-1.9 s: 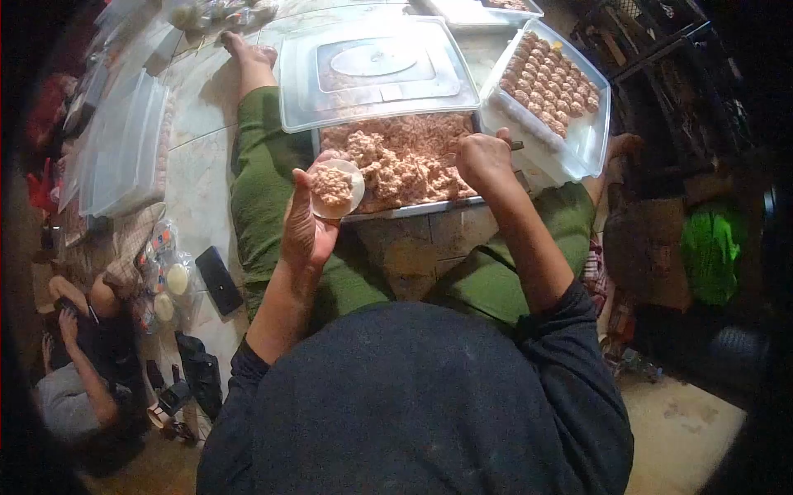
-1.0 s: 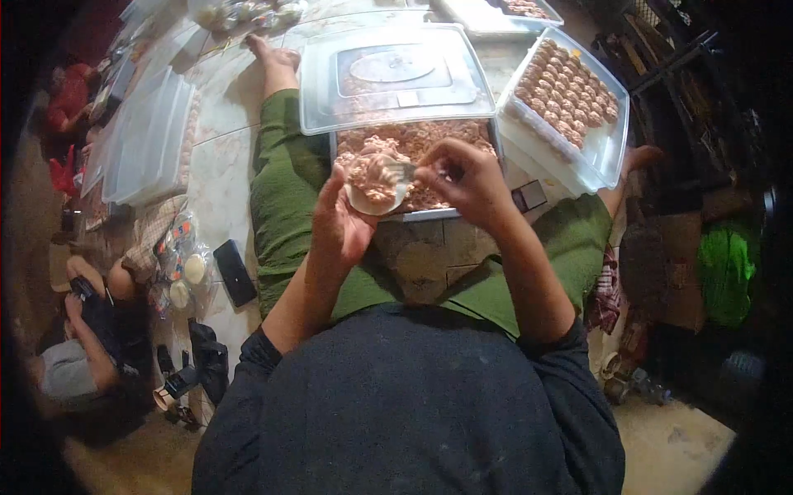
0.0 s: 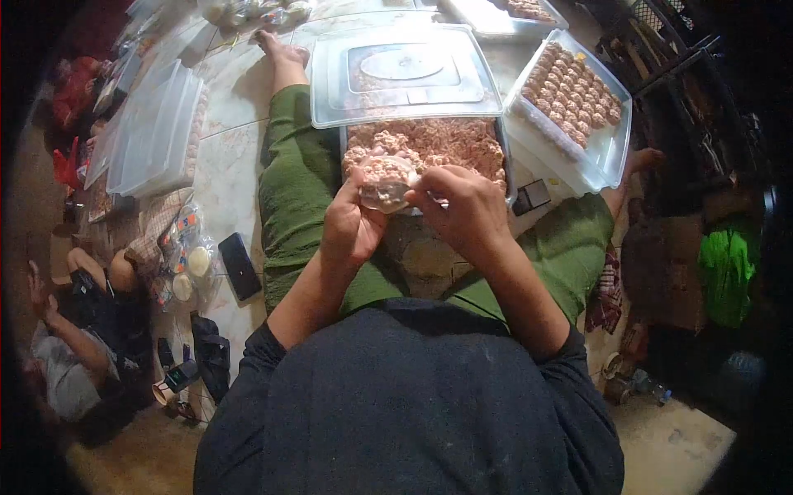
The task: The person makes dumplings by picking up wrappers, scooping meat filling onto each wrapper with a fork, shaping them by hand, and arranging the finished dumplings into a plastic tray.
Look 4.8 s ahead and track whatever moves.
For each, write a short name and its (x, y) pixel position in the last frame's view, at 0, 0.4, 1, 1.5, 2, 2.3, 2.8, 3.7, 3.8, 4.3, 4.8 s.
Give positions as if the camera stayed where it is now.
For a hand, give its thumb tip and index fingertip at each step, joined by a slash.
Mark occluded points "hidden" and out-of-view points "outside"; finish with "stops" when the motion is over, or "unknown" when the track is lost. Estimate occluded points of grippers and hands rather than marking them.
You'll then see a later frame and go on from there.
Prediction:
metal fork: (411, 196) (421, 185) (509, 130) (441, 157) (412, 193) (414, 184) (425, 192) (474, 156) (454, 172) hidden hidden
meat-filled dumpling: (385, 182) (377, 178) (362, 173) (389, 184) (382, 185) (374, 185) (392, 197) (413, 191) (400, 205) (396, 218) (381, 197)
left hand: (347, 164)/(380, 152) (365, 169)/(376, 147) (347, 168)/(358, 149) (357, 166)/(388, 157) (364, 177)/(383, 155) (316, 168)/(377, 157) (374, 176)/(402, 165) (410, 224)/(405, 147) (427, 220)/(418, 147) (430, 230)/(404, 145) (419, 203)/(355, 140)
right hand: (415, 194)/(428, 190) (434, 185)/(441, 178) (469, 143)/(475, 143) (445, 159)/(446, 162) (422, 200)/(435, 196) (420, 189)/(429, 185) (436, 192)/(442, 189) (455, 167)/(446, 184) (445, 183)/(429, 199) (412, 220)/(405, 189) (400, 227)/(392, 220)

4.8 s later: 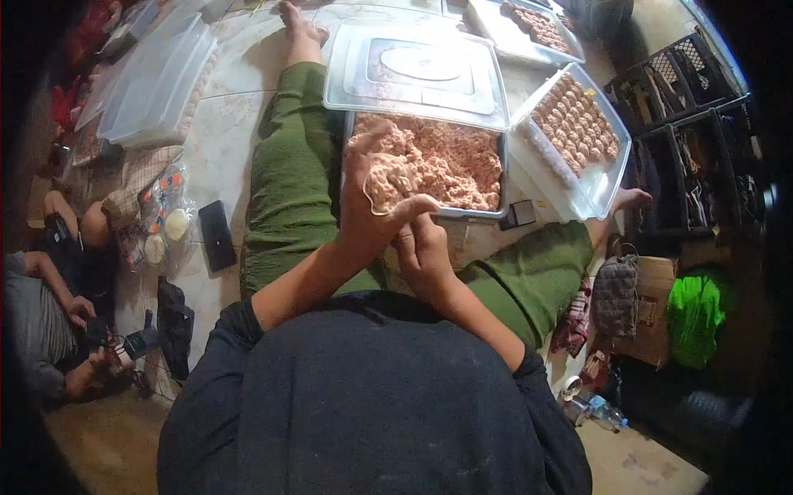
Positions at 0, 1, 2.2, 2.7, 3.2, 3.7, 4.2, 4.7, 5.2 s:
metal fork: hidden (416, 207) (400, 207) (411, 189) (456, 162) (416, 179) (499, 159) (470, 159) (452, 149)
meat-filled dumpling: (389, 186) (389, 207) (373, 197) (386, 185) (368, 178) (369, 178) (354, 173) (366, 190) (369, 185)
left hand: (425, 199)/(376, 125) (438, 233)/(395, 124) (397, 215)/(385, 191) (402, 208)/(391, 180) (393, 203)/(370, 139) (385, 185)/(374, 149) (385, 190)/(337, 116) (389, 196)/(387, 163) (396, 191)/(393, 162)
right hand: (402, 220)/(393, 211) (410, 225)/(405, 210) (411, 213)/(408, 198) (433, 200)/(423, 184) (461, 182)/(458, 164) (418, 202)/(410, 184) (505, 159)/(505, 154) (470, 161)/(475, 158) (456, 150)/(450, 144)

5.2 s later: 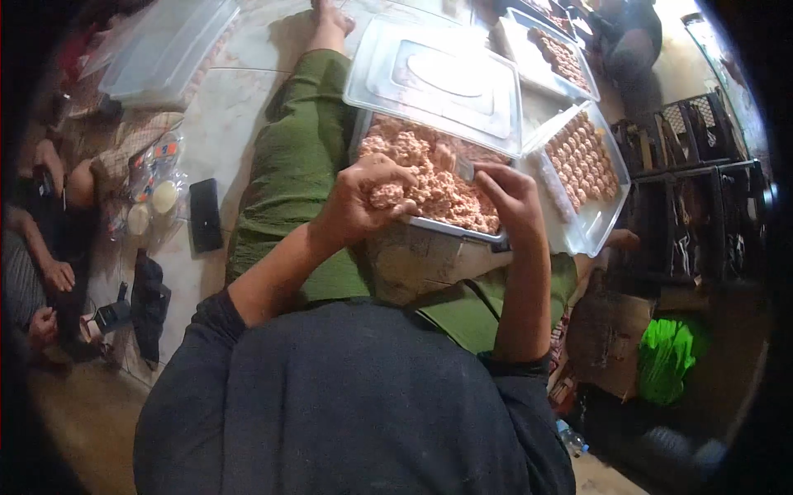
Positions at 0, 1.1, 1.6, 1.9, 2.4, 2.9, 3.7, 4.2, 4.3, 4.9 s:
metal fork: (473, 172) (437, 205) (413, 214) (428, 211) (417, 217) (438, 212) (416, 222) (437, 219) (459, 214) (415, 218)
meat-filled dumpling: (387, 196) (402, 200) (384, 201) (385, 200) (389, 209) (397, 210) (392, 207) (392, 207) (394, 196) (388, 207)
left hand: (413, 206)/(415, 176) (414, 207)/(383, 118) (404, 220)/(404, 195) (413, 217)/(404, 149) (412, 213)/(418, 180) (410, 222)/(410, 204) (414, 228)/(410, 205) (407, 220)/(410, 186) (415, 218)/(406, 146) (410, 217)/(410, 202)
right hand: (477, 174)/(471, 166) (443, 214)/(440, 200) (426, 229)/(430, 207) (443, 222)/(443, 206) (432, 232)/(429, 219) (454, 225)/(455, 209) (434, 237)/(436, 219) (455, 233)/(456, 217) (468, 229)/(469, 214) (436, 234)/(436, 214)

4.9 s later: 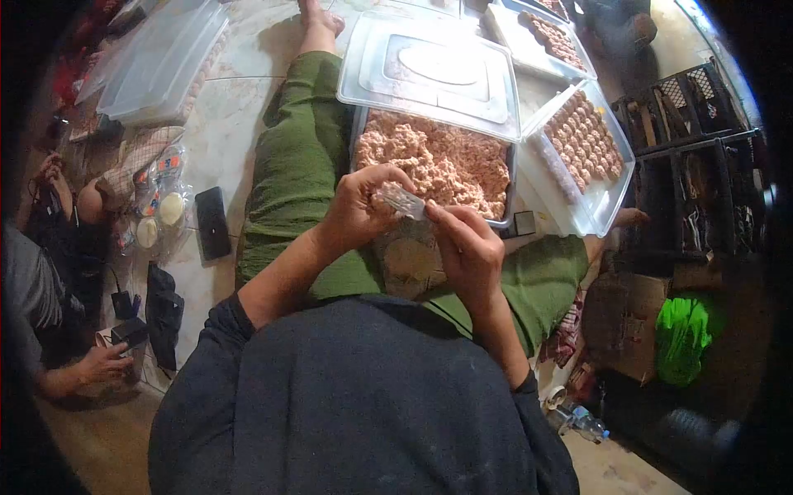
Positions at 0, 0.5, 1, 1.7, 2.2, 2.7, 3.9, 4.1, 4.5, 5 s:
metal fork: (419, 209) (470, 184) stops
meat-filled dumpling: (385, 198) (416, 194) (555, 223) (609, 178) stops
round dumpling wrapper: hidden hidden hidden hidden hidden hidden (310, 117) (305, 114) (380, 109) (401, 133)
left hand: (409, 206)/(408, 192) (437, 250)/(426, 147) (445, 290)/(469, 254) (447, 267)/(453, 249) (439, 267)/(440, 251) (407, 262)/(421, 249) (308, 116)/(303, 110) (290, 110)/(297, 103) (364, 104)/(372, 99) (395, 112)/(408, 115)
right hand: (436, 221)/(434, 201) (448, 211)/(464, 157) (552, 226)/(555, 201) (606, 176)/(619, 162) (608, 167)/(622, 162) (605, 224)/(606, 223) (591, 186)/(596, 181) (593, 183)/(597, 173) (593, 185)/(597, 173) (600, 184)/(600, 183)

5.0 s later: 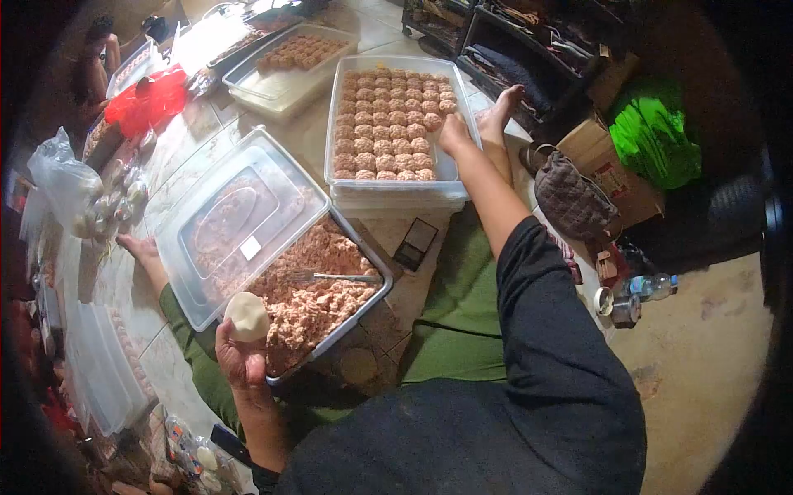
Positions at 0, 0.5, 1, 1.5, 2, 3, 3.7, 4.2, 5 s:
metal fork: (335, 277) (335, 277) (335, 277) (335, 277) (335, 277) hidden (319, 257) (312, 332) (317, 317)
meat-filled dumpling: (447, 108) (447, 108) (447, 108) (447, 108) (452, 111) (319, 307) (245, 387) (264, 382) (249, 391)
round dumpling wrapper: (247, 317) (221, 337) (221, 335) (226, 332) (260, 321) (230, 279) stops
left hand: (222, 320)/(236, 301) (210, 341)/(209, 323) (203, 339)/(209, 319) (208, 333)/(210, 312) (252, 326)/(247, 316) (320, 367)/(265, 274) (268, 373)/(259, 372) (287, 377)/(203, 339) (282, 383)/(216, 346)
right hand: (446, 123)/(448, 120) (445, 173)/(441, 156) (422, 191)/(429, 187) (452, 116)/(462, 97) (440, 119)/(462, 96) (335, 314)/(312, 296) (325, 269)/(317, 261) (309, 367)/(292, 355) (306, 357)/(287, 354)

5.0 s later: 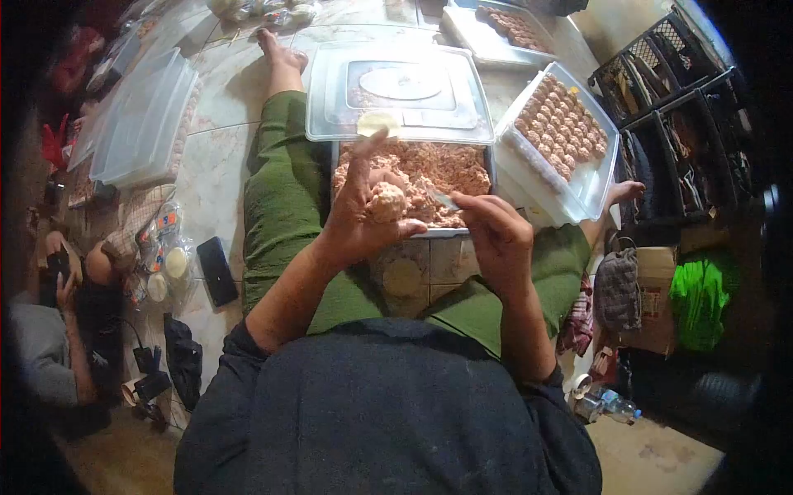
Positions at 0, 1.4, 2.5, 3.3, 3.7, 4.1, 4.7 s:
metal fork: (451, 203) (454, 193) (454, 193) (454, 193) (442, 183) (464, 192) (440, 201)
meat-filled dumpling: (385, 202) (415, 206) (595, 164) (598, 149) stops
round dumpling wrapper: (378, 123) (378, 123) (378, 123) (380, 126) (360, 126) (339, 192) (347, 206)
left hand: (421, 219)/(392, 143) (428, 276)/(400, 154) (392, 172)/(380, 141) (384, 132)/(384, 109) (373, 119)/(371, 115) (343, 187)/(341, 173) (352, 207)/(360, 178)
right hand: (465, 212)/(458, 197) (407, 236)/(426, 173) (570, 171)/(596, 158) (536, 176)/(544, 172) (451, 184)/(455, 178) (475, 194)/(474, 192) (432, 210)/(447, 219)

